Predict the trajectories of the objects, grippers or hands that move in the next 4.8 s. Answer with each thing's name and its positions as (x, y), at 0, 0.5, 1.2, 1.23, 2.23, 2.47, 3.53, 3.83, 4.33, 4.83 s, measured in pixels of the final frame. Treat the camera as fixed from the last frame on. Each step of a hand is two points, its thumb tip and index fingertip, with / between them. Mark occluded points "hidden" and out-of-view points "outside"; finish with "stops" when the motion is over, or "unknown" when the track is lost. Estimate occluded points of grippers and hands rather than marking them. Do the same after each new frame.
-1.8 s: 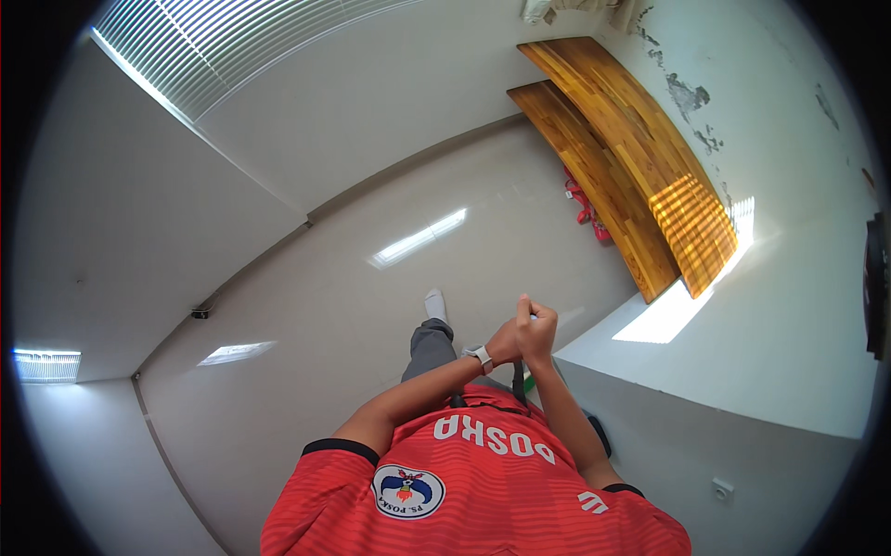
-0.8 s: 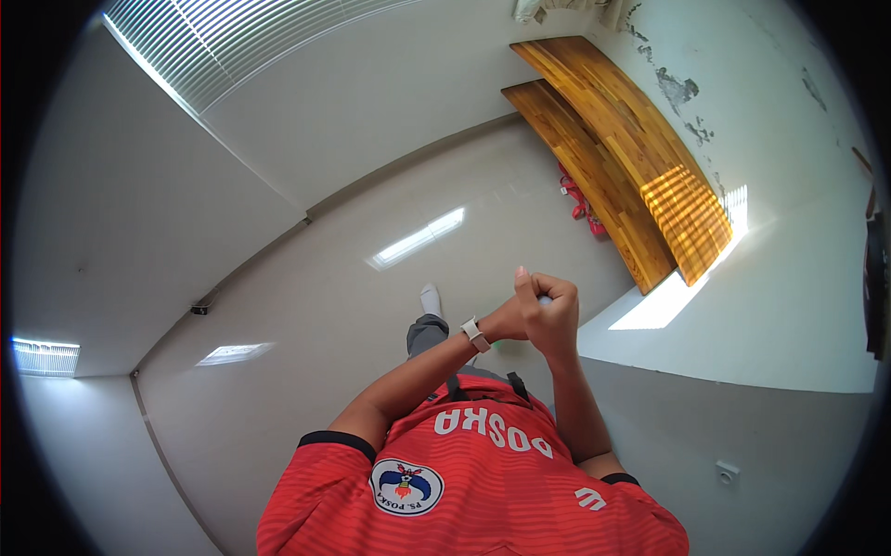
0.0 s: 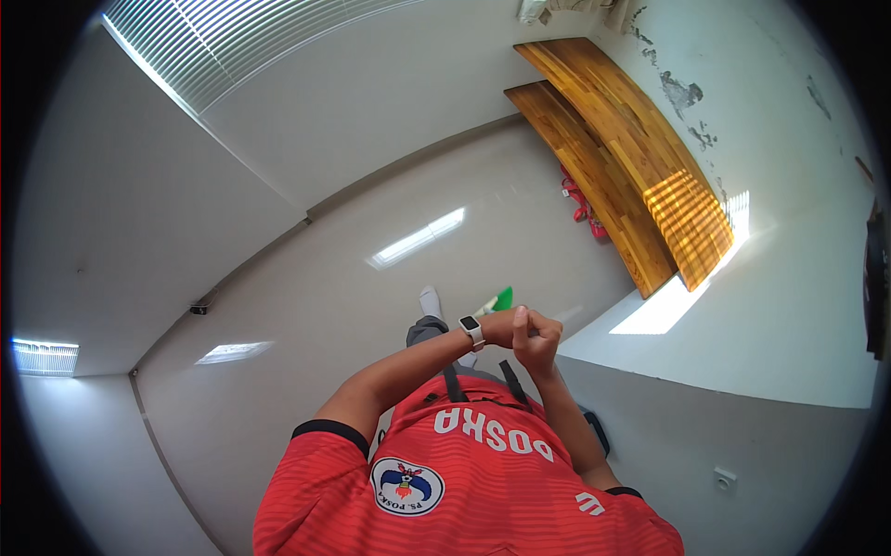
green broom with light blue handle: (501, 309) (505, 290) (513, 374) (511, 371) (468, 233) (488, 295) (470, 385) (459, 328) (414, 266) (406, 371)
left hand: (534, 343)/(532, 338) (550, 339)/(545, 329) (547, 367)/(549, 358) (547, 364)/(550, 354) (531, 309)/(524, 300) (544, 347)/(539, 338) (489, 361)/(490, 355) (475, 332)/(476, 321) (465, 311)/(464, 295) (464, 375)/(466, 373)
right hand: (522, 309)/(527, 330) (534, 294)/(541, 321) (526, 320)/(529, 343) (528, 314)/(531, 339) (548, 279)/(543, 313) (556, 318)/(551, 342) (466, 323)/(463, 347) (461, 303)/(457, 330) (467, 296)/(461, 320) (445, 376)/(448, 410)

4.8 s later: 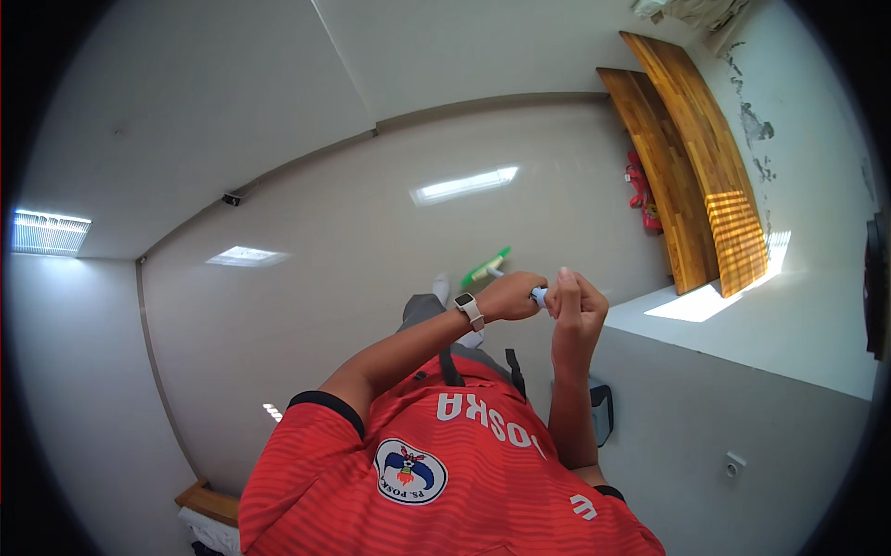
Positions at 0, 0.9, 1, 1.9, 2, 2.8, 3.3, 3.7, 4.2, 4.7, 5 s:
green broom with light blue handle: (500, 275) (472, 234) (469, 213) (478, 313) (460, 313) (392, 240) (368, 225) (398, 319) (363, 264) (338, 193) (332, 251)
left hand: (539, 300)/(539, 299) (506, 253)/(505, 245) (506, 241)/(502, 233) (495, 335)/(503, 324) (483, 337)/(490, 326) (432, 260)/(425, 242) (416, 228)/(405, 215) (436, 319)/(431, 315) (400, 267)/(392, 260) (380, 203)/(373, 187) (370, 251)/(365, 251)
right hand: (572, 271)/(563, 308) (513, 223)/(503, 239) (514, 220)/(503, 238) (457, 290)/(457, 311) (439, 293)/(443, 313) (405, 242)/(407, 237) (375, 246)/(369, 259) (350, 287)/(354, 306) (348, 246)/(348, 259) (317, 191)/(327, 209) (301, 190)/(311, 195)

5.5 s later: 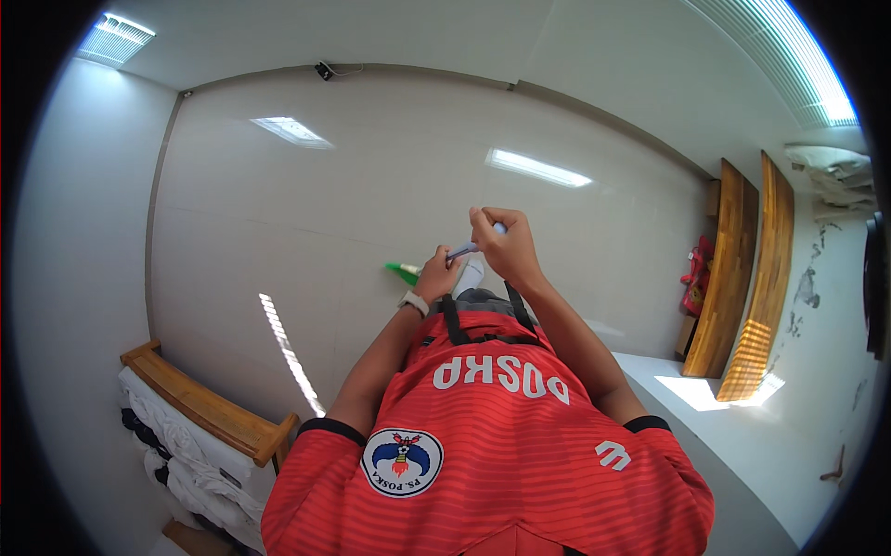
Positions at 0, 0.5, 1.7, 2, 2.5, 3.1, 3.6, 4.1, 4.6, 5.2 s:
green broom with light blue handle: (450, 256) (469, 173) (325, 299) (338, 266) (388, 163) (268, 248) (256, 286) (256, 208) (291, 124) (178, 241)
left hand: (458, 259)/(451, 254) (464, 236)/(455, 206) (358, 296)/(343, 290) (381, 274)/(378, 262) (399, 237)/(398, 220) (315, 242)/(313, 245) (286, 279)/(287, 291) (295, 225)/(300, 221) (299, 223)/(306, 216) (240, 242)/(242, 243)
right hand: (477, 211)/(479, 239) (452, 229)/(463, 236) (298, 306)/(319, 306) (308, 288)/(321, 283) (368, 231)/(373, 230) (237, 211)/(251, 228) (237, 263)/(249, 272) (234, 226)/(247, 226) (269, 155)/(279, 159) (187, 197)/(198, 206)

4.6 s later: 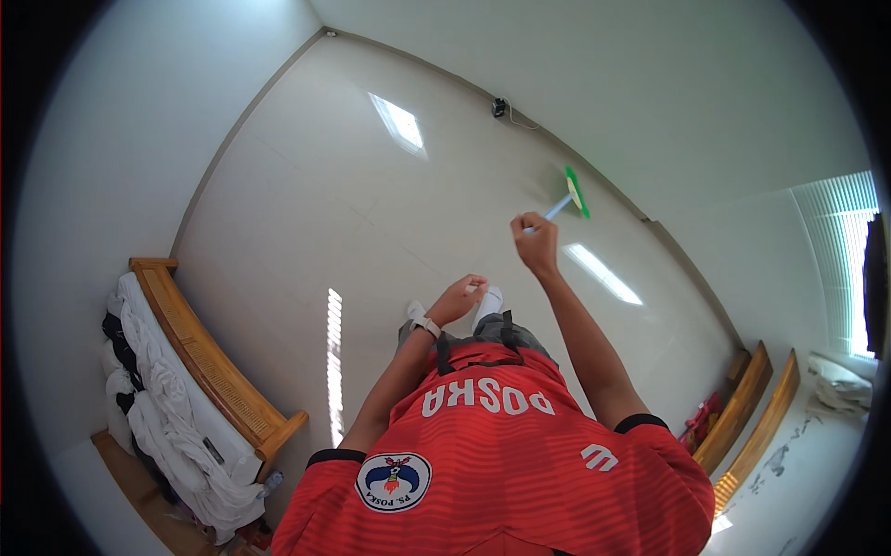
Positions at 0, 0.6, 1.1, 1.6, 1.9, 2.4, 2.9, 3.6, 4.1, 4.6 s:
green broom with light blue handle: (555, 210) (375, 257) (361, 263) (474, 182) (438, 150) (293, 217) (344, 197) (432, 114) (285, 117) (367, 149)
left hand: (484, 289)/(485, 282) (415, 276)/(410, 275) (389, 275)/(380, 273) (445, 266)/(447, 255) (419, 251)/(419, 243) (325, 227)/(314, 224) (366, 220)/(363, 216) (411, 215)/(419, 205) (335, 168)/(331, 167) (391, 187)/(391, 180)
right hand: (513, 220)/(521, 231) (434, 223)/(444, 244) (370, 260)/(383, 267) (425, 198)/(433, 201) (385, 157)/(402, 165) (307, 185)/(321, 198) (313, 201)/(324, 205) (421, 103)/(434, 117) (315, 114)/(326, 128) (357, 131)/(365, 142)

